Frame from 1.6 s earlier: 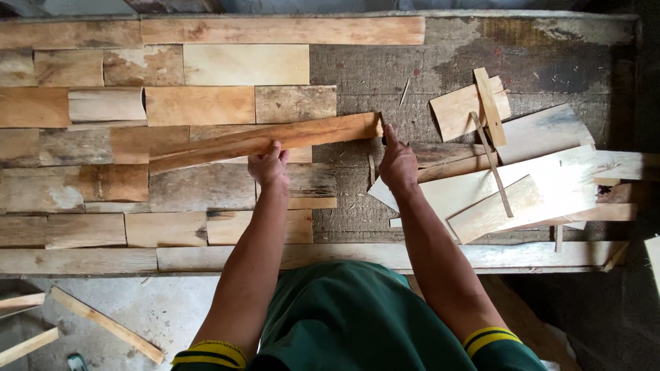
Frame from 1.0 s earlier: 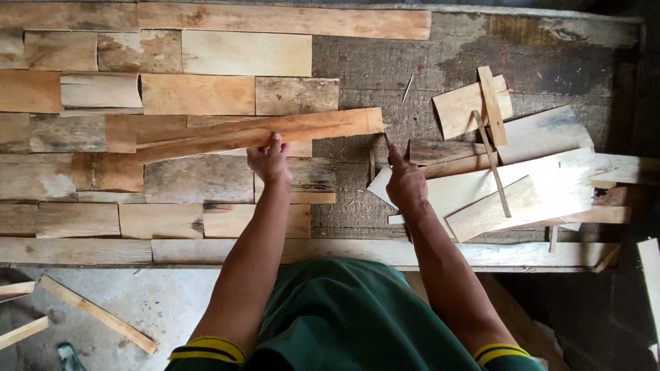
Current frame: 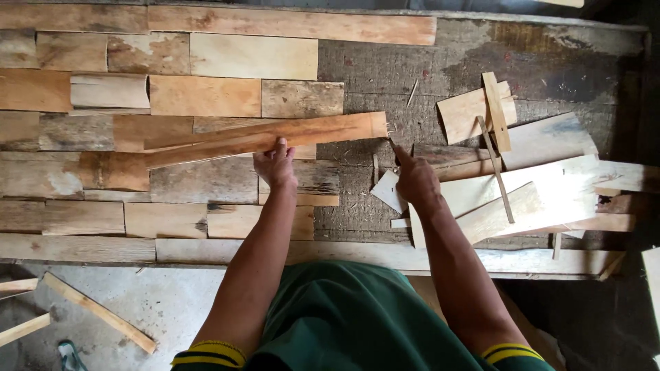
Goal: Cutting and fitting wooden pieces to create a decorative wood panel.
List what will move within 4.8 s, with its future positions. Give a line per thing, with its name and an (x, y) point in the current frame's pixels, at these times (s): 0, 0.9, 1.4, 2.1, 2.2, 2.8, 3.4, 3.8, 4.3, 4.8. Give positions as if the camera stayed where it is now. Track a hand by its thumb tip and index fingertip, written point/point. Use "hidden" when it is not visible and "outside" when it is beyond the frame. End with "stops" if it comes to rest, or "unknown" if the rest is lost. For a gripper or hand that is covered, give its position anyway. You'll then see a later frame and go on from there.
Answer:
long orange-brown wood strip with a split end: (266, 139) (294, 129) (346, 113) (430, 133) (438, 154) (373, 167) (367, 157) (371, 154) stops
red utility knife: (397, 154) (472, 168) (454, 170) stops
left hand: (283, 139)/(272, 144) (306, 140)/(300, 125) (351, 155)/(355, 144) (392, 160)/(402, 153) (381, 175)/(383, 180) (291, 222)/(302, 206) (296, 213)/(302, 203) (303, 212)/(308, 205) (311, 212)/(316, 205) (292, 212)/(305, 203)
right hand: (411, 164)/(396, 144) (476, 187)/(486, 167) (401, 251)/(393, 231) (400, 235)/(400, 223) (396, 227)/(395, 219) (358, 208)/(364, 213) (361, 124)/(382, 112) (364, 126)/(384, 110) (364, 128)/(383, 109) (397, 127)/(409, 106)

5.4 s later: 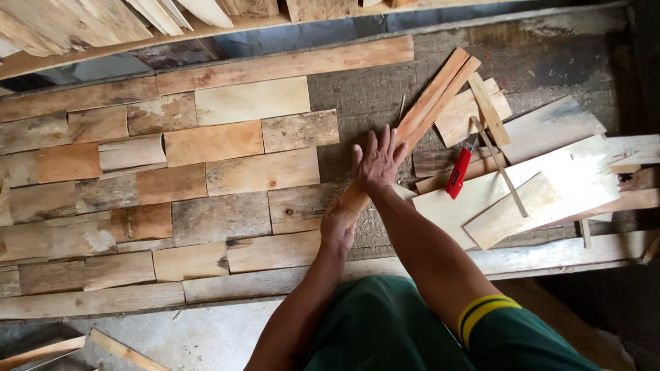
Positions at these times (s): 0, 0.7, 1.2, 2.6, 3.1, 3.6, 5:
long orange-brown wood strip with a split end: (402, 139) (406, 125) (403, 127) (406, 168) (417, 163) (389, 175) (363, 183)
left hand: (342, 200)/(348, 194) (344, 201)/(344, 199) (342, 204)/(343, 201) (353, 252)/(353, 236) (370, 256)/(369, 240) (321, 249)/(330, 231) (345, 294)/(335, 265)
right hand: (356, 147)/(375, 131) (356, 143)/(372, 122) (357, 144)/(371, 122) (432, 141)/(419, 154) (453, 143)/(419, 133) (405, 165)/(400, 159) (370, 126)/(388, 106)

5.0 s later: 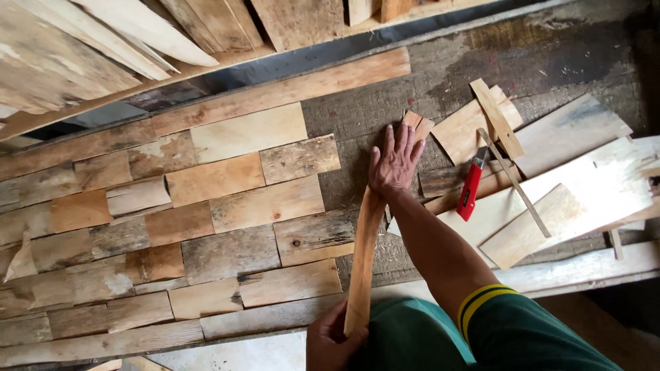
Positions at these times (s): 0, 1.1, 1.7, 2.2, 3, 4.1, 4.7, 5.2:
long orange-brown wood strip with a split end: (371, 211) (371, 244) (360, 244) (353, 253) (352, 244) (354, 235) (365, 246) (409, 244)
left hand: (361, 331)/(349, 298) (341, 367)/(333, 334) (309, 354)/(310, 325) (261, 325)/(275, 309) (277, 320)/(281, 304) (254, 306)/(265, 292) (265, 296)/(276, 282) (310, 336)/(314, 315)
right hand: (375, 149)/(392, 127) (389, 138)/(407, 118) (396, 130)/(405, 112) (378, 269)/(371, 231) (360, 191)/(361, 165) (366, 187)/(373, 189) (399, 184)/(411, 198) (473, 171)/(497, 150)

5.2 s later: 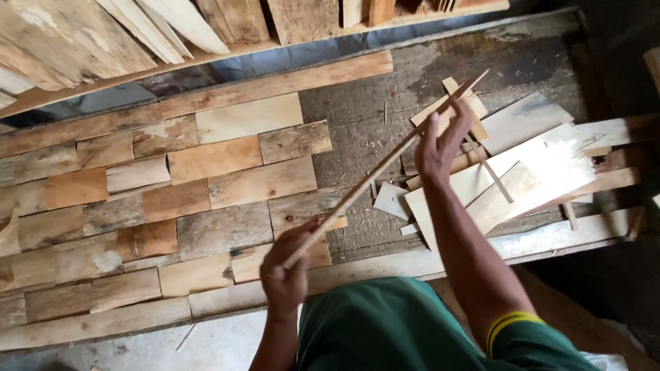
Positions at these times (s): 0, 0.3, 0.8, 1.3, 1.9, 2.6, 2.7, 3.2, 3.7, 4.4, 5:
long orange-brown wood strip with a split end: (384, 168) (404, 163) (343, 171) (296, 219) (309, 213) (315, 213) (316, 219) (292, 195) (311, 206) (360, 173) (438, 163)
left hand: (302, 246)/(305, 230) (381, 267)/(384, 254) (328, 220)/(318, 191) (259, 232)/(258, 218) (282, 222)/(277, 209) (302, 220)/(298, 208) (300, 222)/(298, 210) (249, 215)/(250, 195) (263, 227)/(266, 207) (305, 211)/(298, 190) (395, 254)/(395, 248)
right hand: (431, 113)/(448, 95) (415, 147)/(423, 127) (384, 189)/(372, 170) (347, 158)/(346, 142) (353, 147)/(359, 127) (351, 147)/(356, 126) (350, 146)/(356, 125) (415, 135)/(428, 127) (431, 140)/(408, 132) (406, 146)/(397, 143) (458, 119)/(453, 112)

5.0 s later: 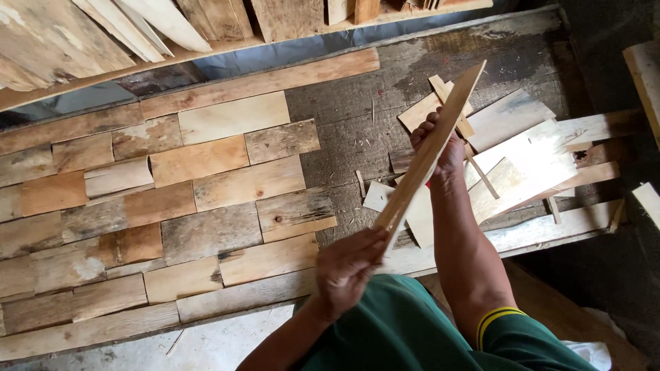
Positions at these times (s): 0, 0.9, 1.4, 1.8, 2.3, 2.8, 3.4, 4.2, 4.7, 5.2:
long orange-brown wood strip with a split end: (426, 160) (433, 96) (467, 54) (472, 33) (467, 22) (462, 27) (461, 26) (465, 18) stops
left hand: (385, 254)/(384, 248) (343, 156)/(351, 154) (360, 149)/(348, 140) (356, 166)/(339, 142) (358, 164)/(341, 139) (359, 165)/(341, 142) (360, 165)/(341, 142) (354, 87)/(333, 59) (353, 88)/(331, 63) (348, 71)/(344, 56)
right hand: (446, 114)/(441, 108) (397, 140)/(406, 126) (418, 96)/(427, 90) (422, 68)/(431, 67) (417, 54)/(430, 54) (409, 58)/(420, 59) (410, 60)/(420, 61) (413, 58)/(422, 57) stops

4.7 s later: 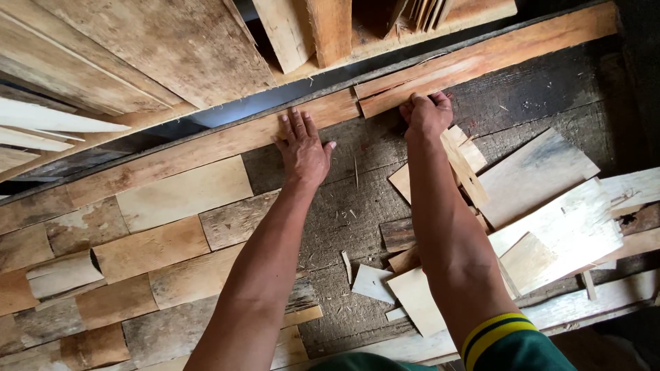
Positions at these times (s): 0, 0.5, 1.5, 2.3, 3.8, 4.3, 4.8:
long orange-brown wood strip with a split end: (487, 58) (489, 56) (485, 56) (488, 56) (472, 112) stops
red utility knife: (431, 267) (431, 267) (431, 267) (431, 267) (431, 267) (426, 243) (432, 246)
left hand: (335, 143)/(304, 111) (327, 120)/(320, 98) (326, 122)/(353, 92) (326, 117)/(353, 85) (333, 122)/(332, 107) (323, 130)/(319, 113) (317, 124)/(318, 112)
right hand: (415, 92)/(429, 89) (418, 93)/(433, 90) (416, 92)/(428, 90) (416, 92)/(430, 89) (472, 193)/(489, 180) (410, 258)/(441, 229) (435, 257)/(450, 236)

